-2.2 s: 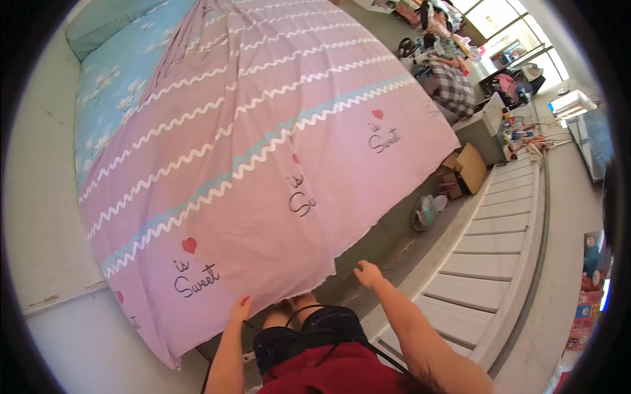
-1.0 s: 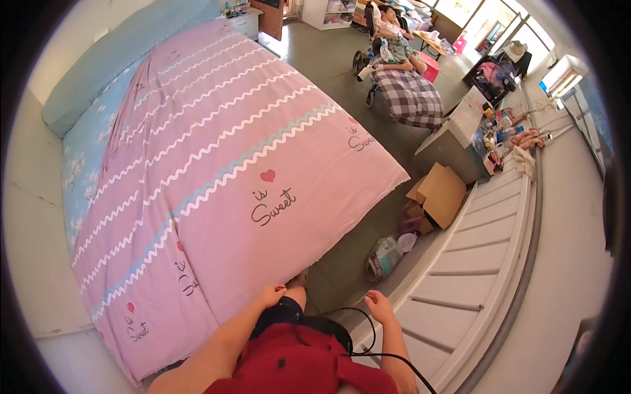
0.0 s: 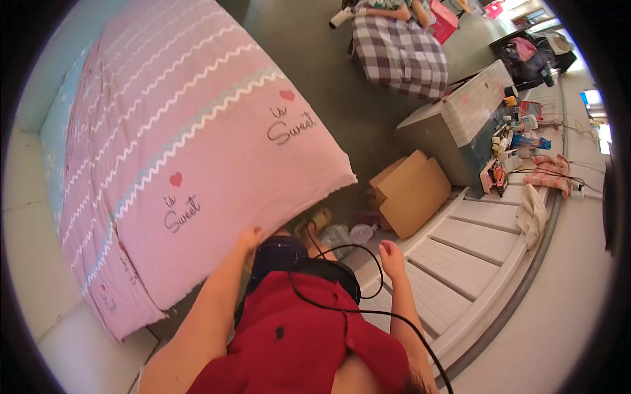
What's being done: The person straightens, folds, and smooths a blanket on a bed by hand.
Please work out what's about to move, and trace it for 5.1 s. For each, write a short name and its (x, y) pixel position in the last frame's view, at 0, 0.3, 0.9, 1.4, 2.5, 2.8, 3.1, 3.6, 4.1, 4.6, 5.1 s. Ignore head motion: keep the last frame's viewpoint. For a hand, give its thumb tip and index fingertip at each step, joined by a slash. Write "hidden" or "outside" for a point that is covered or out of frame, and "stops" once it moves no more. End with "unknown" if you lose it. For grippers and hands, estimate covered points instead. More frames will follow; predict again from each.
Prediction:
pink blanket with white zigzag stripes: (173, 123) (173, 123) (178, 94) (183, 32) outside outside outside outside outside outside hidden
left hand: (263, 229)/(259, 226) (297, 196)/(285, 190) (286, 192)/(274, 192) (310, 145)/(310, 153) (262, 24)/(270, 27) outside outside outside outside/(336, 19) (296, 10)/(288, 27) unknown
right hand: (380, 243)/(383, 239) (352, 190)/(352, 190) (346, 171)/(345, 174) (354, 125)/(345, 126) outside outside outside outside outside unknown

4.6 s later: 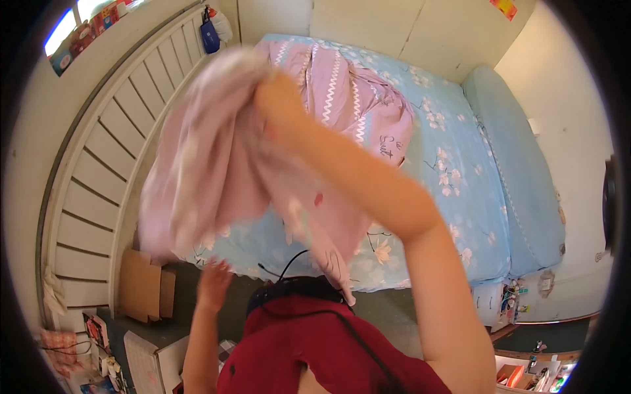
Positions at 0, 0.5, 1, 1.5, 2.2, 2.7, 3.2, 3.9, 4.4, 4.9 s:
pink blanket with white zigzag stripes: (276, 148) (301, 67) (279, 111) (359, 49) (453, 179) (333, 286) (347, 232) (433, 218) (449, 264) (416, 193)
left hand: (214, 265)/(215, 254) (194, 92)/(200, 85) unknown

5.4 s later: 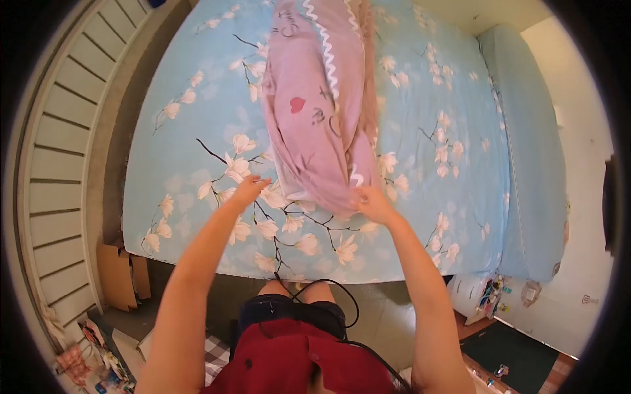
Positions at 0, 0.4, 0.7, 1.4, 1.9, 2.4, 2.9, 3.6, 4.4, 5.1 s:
pink blanket with white zigzag stripes: (320, 103) (320, 103) (343, 125) (307, 156) (272, 147) (288, 159) (300, 139) (337, 190) (315, 232) (438, 301)
left hand: (270, 177)/(261, 176) (323, 189)/(316, 191) (327, 178)/(331, 179) (191, 243)/(209, 218) (181, 262)/(168, 254) (264, 212)/(267, 213) (188, 273)/(203, 254) (308, 269)/(308, 265) (292, 304)/(288, 278) (427, 321)/(425, 315)
right hand: (351, 201)/(353, 189) (360, 209)/(372, 198) (366, 197)/(367, 196) (346, 205)/(366, 202) (339, 210)/(342, 210) (332, 227)/(332, 223) (372, 190)/(368, 184) (299, 329)/(297, 321) (436, 263)/(435, 255) (421, 369)/(420, 363)

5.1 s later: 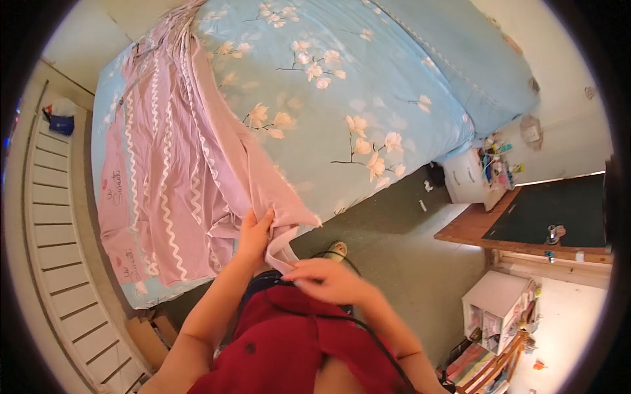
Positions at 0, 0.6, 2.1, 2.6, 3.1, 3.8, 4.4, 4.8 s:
pink blanket with white zigzag stripes: (187, 167) (290, 132) (398, 107) (422, 103) (445, 107) (434, 98) (396, 103) (380, 118)
left hand: (272, 205)/(277, 201) (392, 205)/(377, 193) (429, 42)/(423, 41) (421, 45)/(415, 43) (450, 51)/(448, 52) (454, 126)/(446, 111) (437, 138)/(426, 125) (425, 158)/(412, 141)
right hand: (305, 275)/(293, 265) (420, 165)/(412, 158) (483, 136)/(483, 137) (463, 127)/(465, 126) (482, 130)/(483, 129) (480, 128)/(481, 126) (452, 129)/(450, 116) (448, 131)/(447, 118)

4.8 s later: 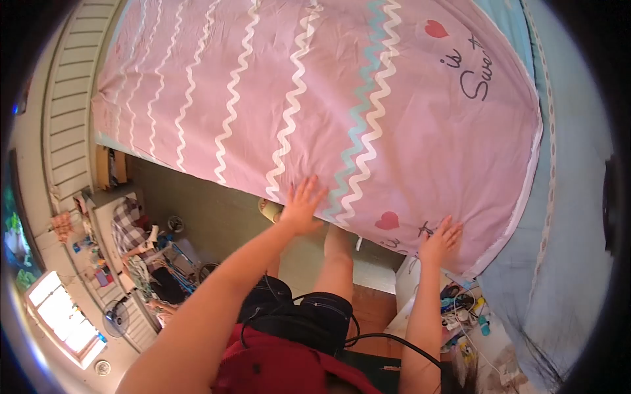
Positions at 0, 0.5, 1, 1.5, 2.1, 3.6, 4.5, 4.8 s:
pink blanket with white zigzag stripes: (296, 103) (241, 120) (232, 122) (231, 140) (285, 132) (265, 110) (205, 97) (174, 98)
left hand: (317, 217)/(320, 177) (217, 197)/(209, 193) (183, 161)/(188, 167) (181, 178)/(186, 180) (218, 170)/(227, 174) (272, 213)/(251, 183) (174, 188)/(163, 175) (156, 138)/(142, 125)
right hand: (422, 222)/(445, 207) (258, 223)/(255, 199) (240, 170)/(238, 144) (246, 218)/(253, 196) (413, 258)/(436, 253) (360, 208)/(374, 184) (218, 164)/(209, 133) (202, 164)/(207, 134)

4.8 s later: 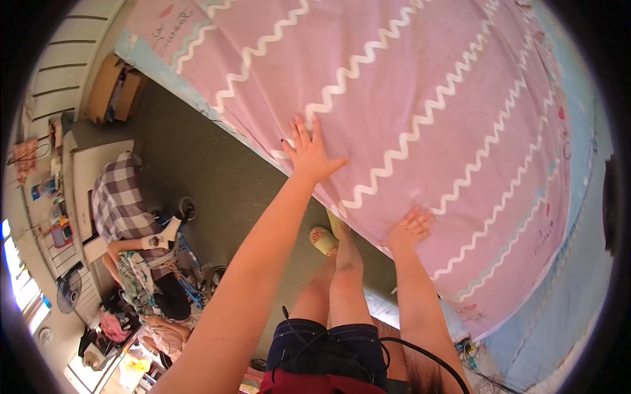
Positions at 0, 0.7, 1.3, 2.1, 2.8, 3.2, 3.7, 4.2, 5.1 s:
pink blanket with white zigzag stripes: (385, 113) (300, 22) (262, 3) outside outside (205, 0) (180, 8) (165, 13) (220, 11)
left hand: (344, 161)/(317, 115) (250, 102)/(255, 101) (138, 55)/(143, 58) outside outside outside (109, 24)/(113, 28) (107, 28)/(108, 27) outside
right hand: (388, 231)/(420, 207) (327, 147)/(333, 127) unknown

